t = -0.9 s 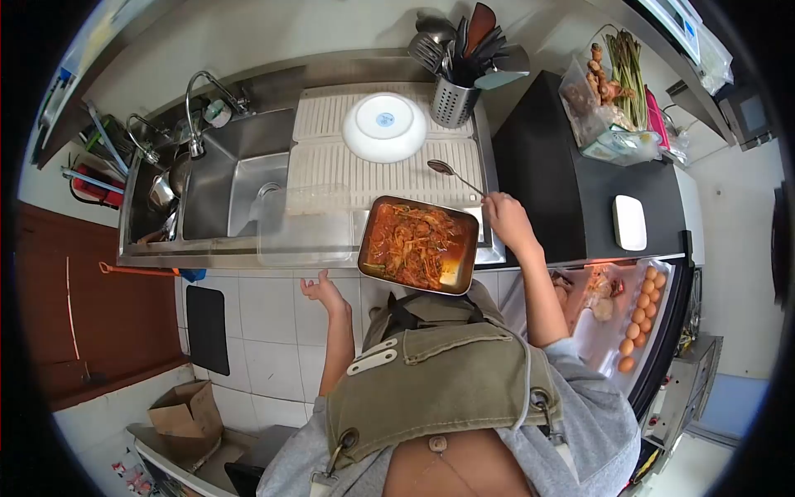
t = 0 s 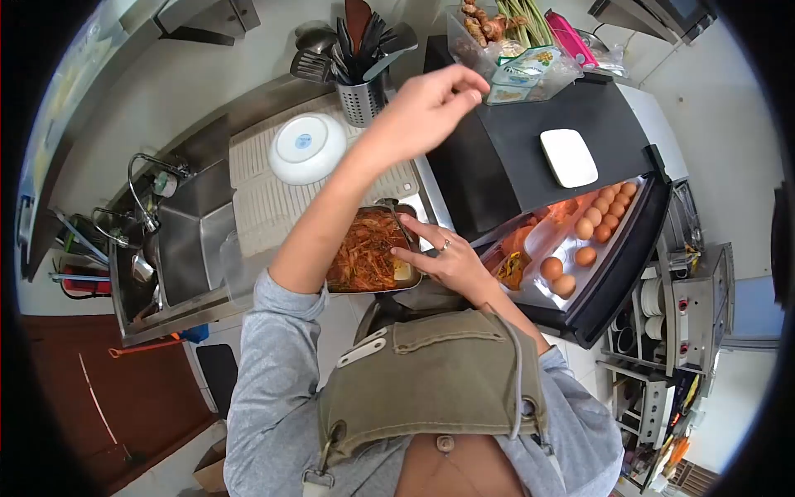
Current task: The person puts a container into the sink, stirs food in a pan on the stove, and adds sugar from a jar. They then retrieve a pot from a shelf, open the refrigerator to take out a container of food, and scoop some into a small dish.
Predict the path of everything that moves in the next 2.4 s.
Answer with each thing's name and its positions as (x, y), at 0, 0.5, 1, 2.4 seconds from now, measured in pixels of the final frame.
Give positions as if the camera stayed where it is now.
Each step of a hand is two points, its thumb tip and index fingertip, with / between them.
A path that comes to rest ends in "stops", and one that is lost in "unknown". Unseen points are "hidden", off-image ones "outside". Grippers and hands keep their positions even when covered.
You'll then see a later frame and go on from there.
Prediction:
small white square dish: (568, 158) (568, 158) (568, 158) (261, 315)
left hand: (470, 98)/(479, 93) (431, 109)/(437, 104) (541, 126)/(528, 118) (265, 334)/(259, 328)
right hand: (421, 259)/(399, 252) (427, 244)/(411, 238) (422, 253)/(407, 243) (427, 217)/(422, 217)

